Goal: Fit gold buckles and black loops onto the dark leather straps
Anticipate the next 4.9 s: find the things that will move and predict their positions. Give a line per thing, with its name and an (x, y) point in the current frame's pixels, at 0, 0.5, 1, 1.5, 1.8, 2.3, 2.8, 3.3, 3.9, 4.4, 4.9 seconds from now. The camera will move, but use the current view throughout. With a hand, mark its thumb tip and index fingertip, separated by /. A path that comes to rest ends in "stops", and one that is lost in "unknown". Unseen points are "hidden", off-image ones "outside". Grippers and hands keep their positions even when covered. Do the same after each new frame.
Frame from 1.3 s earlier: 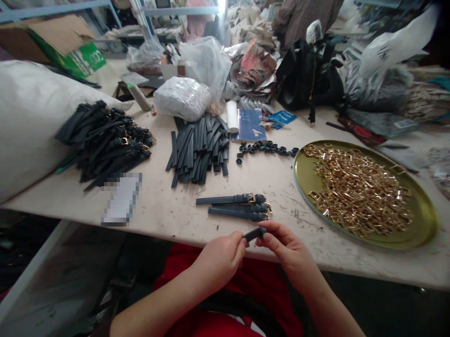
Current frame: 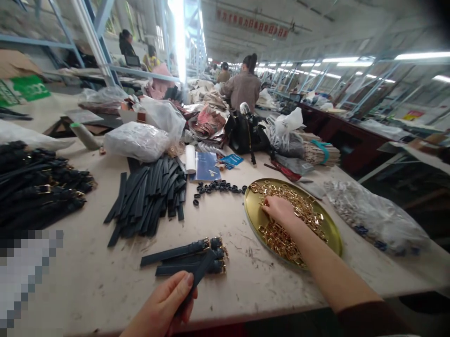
dark leather strap: (193, 279) (189, 293) (174, 307) (176, 295) (170, 297) (184, 305) outside outside (193, 301) (196, 296) outside
gold buckle: (263, 204) (250, 213) (192, 310) (190, 297) (190, 301) (202, 283) (208, 321) (208, 322) (186, 311) (186, 306) outside
left hand: (196, 275)/(195, 300) (194, 290)/(198, 306) (190, 313)/(187, 323) (190, 302)/(191, 306) (182, 303)/(180, 312) (176, 318)/(181, 333) outside outside (194, 315)/(188, 324) (196, 312)/(189, 325) outside
right hand: (264, 206)/(265, 206) (251, 213)/(249, 219) (196, 309)/(198, 300) (195, 303)/(198, 300) (186, 323)/(185, 330) (204, 283)/(206, 274) (212, 323)/(213, 306) (213, 320)/(213, 305) (197, 302)/(195, 312) (197, 298)/(198, 307) outside

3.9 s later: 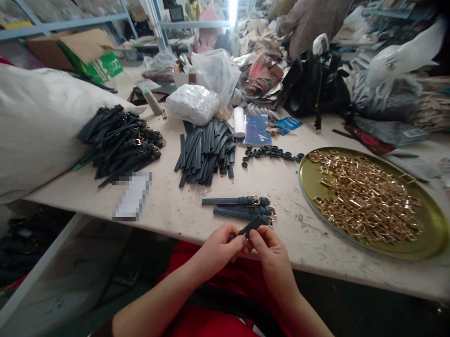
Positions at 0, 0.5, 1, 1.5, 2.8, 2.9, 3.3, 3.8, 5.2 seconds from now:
dark leather strap: (247, 229) (249, 227) (247, 246) (244, 259) (233, 208) (233, 204) (231, 199) (238, 240) (230, 240)
gold buckle: (242, 234) (242, 231) (237, 251) (232, 265) hidden hidden hidden hidden (257, 236)
small black loop: hidden hidden hidden hidden hidden (259, 152) (251, 177) (246, 240) (237, 239)
left hand: (250, 237)/(243, 242) (251, 236)/(244, 243) (247, 259)/(235, 264) (243, 276)/(228, 280) (238, 207)/(236, 215) (237, 204)/(234, 212) (233, 197)/(231, 206) (243, 249)/(247, 250) (229, 251)/(247, 240)
right hand: (250, 231)/(248, 237) (251, 228)/(250, 235) (240, 266)/(240, 251) (235, 279)/(237, 268) (260, 161)/(259, 166) (258, 155)/(257, 157) (252, 174)/(253, 181) (249, 247)/(248, 237) (238, 235)/(245, 226)

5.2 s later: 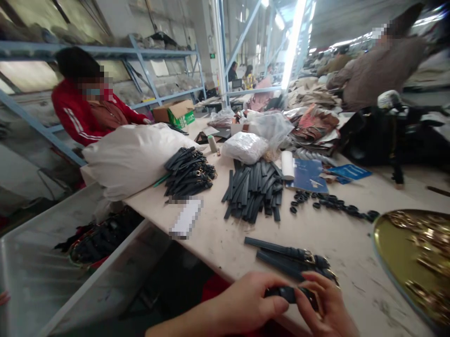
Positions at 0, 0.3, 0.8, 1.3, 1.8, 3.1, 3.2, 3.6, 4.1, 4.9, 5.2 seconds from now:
dark leather strap: (280, 293) (297, 328) outside outside outside (285, 254) stops
dark leather strap: hidden hidden hidden hidden hidden (278, 196) (279, 211) (323, 320) (255, 296) (268, 284) (268, 309)
gold buckle: (316, 301) outside outside outside outside hidden hidden hidden hidden hidden hidden
small black loop: (290, 295) (300, 328) outside hidden hidden hidden hidden hidden hidden hidden hidden
left hand: (282, 306)/(304, 301) (297, 334)/(300, 314) outside outside outside (274, 210)/(277, 206) (273, 218)/(275, 212) outside (260, 240)/(258, 242) (285, 263)/(294, 255) (290, 272)/(300, 273)
right hand: (290, 291)/(297, 282) (300, 320)/(299, 324) outside outside outside (299, 260)/(304, 241) (314, 265)/(314, 246) (339, 274)/(339, 282) outside (317, 230)/(314, 223) (336, 243)/(332, 243)

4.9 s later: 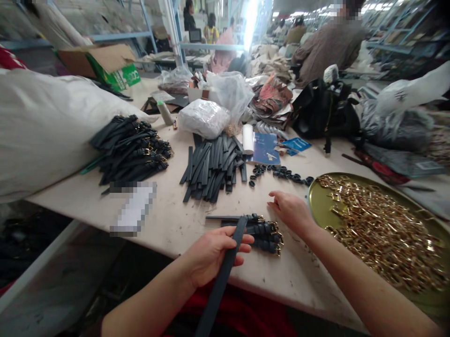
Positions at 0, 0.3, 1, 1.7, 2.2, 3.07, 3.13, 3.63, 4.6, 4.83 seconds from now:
dark leather strap: (225, 271) (225, 296) (256, 279) (252, 245) (251, 231) (255, 275) (251, 274) (254, 287) (255, 276) (258, 284)
gold buckle: hidden hidden hidden hidden (322, 177) (274, 277) (269, 287) (267, 309) (261, 268) (249, 285)
small black loop: hidden (283, 207) (273, 275) hidden hidden hidden hidden hidden hidden hidden
left hand: (242, 246)/(251, 234) (247, 254)/(255, 250) (266, 287)/(262, 291) (255, 252)/(256, 248) (254, 236)/(248, 246) (272, 279)/(264, 289) (267, 281)/(260, 292) (263, 305)/(271, 315) (257, 284)/(260, 294) (257, 295)/(256, 306)
right hand: (271, 203)/(269, 197) (284, 212)/(282, 212) (285, 276)/(270, 269) (278, 245)/(267, 251) (322, 179)/(318, 178) (287, 280)/(274, 282) (278, 293)/(266, 291) (265, 327)/(260, 289) (267, 271)/(262, 263) (261, 295)/(259, 293)

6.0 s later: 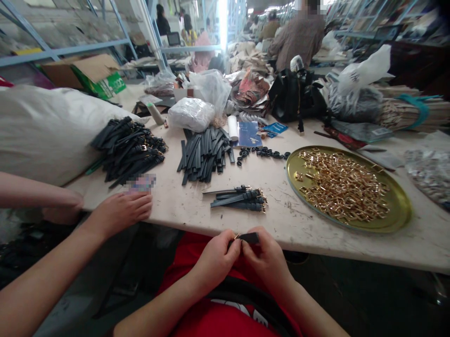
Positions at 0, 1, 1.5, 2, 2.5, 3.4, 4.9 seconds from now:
dark leather strap: (245, 239) (240, 184) (237, 176) (236, 230) (238, 231) (238, 209) (247, 229)
gold buckle: (236, 236) hidden hidden hidden (228, 224) hidden hidden
small black loop: hidden (266, 155) (251, 174) (245, 226) (241, 230) (242, 212) hidden
left hand: (241, 241)/(236, 252) (242, 191)/(243, 197) (239, 183)/(239, 193) (242, 229)/(246, 240) (234, 234)/(238, 223) (241, 214)/(250, 211) (247, 229)/(247, 238)
right hand: (243, 244)/(246, 244) (265, 161)/(262, 165) (254, 167)/(254, 176) (247, 225)/(246, 221) (252, 220)/(240, 227) (243, 209)/(245, 213) (255, 222)/(248, 219)

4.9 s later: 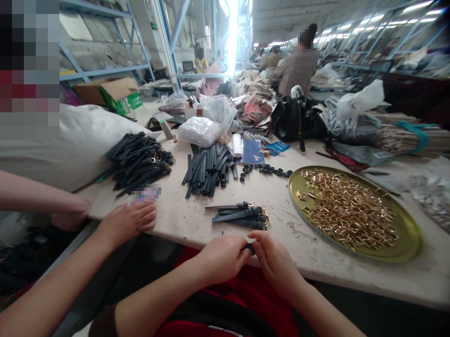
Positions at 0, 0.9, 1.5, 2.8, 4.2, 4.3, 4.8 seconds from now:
dark leather strap: (249, 247) (234, 210) stops
dark leather strap: hidden (231, 164) (224, 227) (244, 227) (256, 209) (258, 208) (254, 230)
gold buckle: hidden hidden hidden hidden (305, 189) (292, 196) (268, 233)
small black loop: hidden hidden (242, 177) (249, 223) hidden hidden hidden
left hand: (249, 247)/(249, 257) (230, 169)/(230, 169) (232, 206)/(236, 196) (246, 229)/(248, 240) (260, 211)/(259, 219) (266, 211)/(265, 216) (261, 237)/(258, 242)
right hand: (257, 240)/(250, 236) (239, 210)/(240, 196) (242, 178)/(241, 178) (254, 223)/(252, 219) (306, 193)/(306, 197) (293, 199)/(294, 204) (264, 243)/(261, 226)

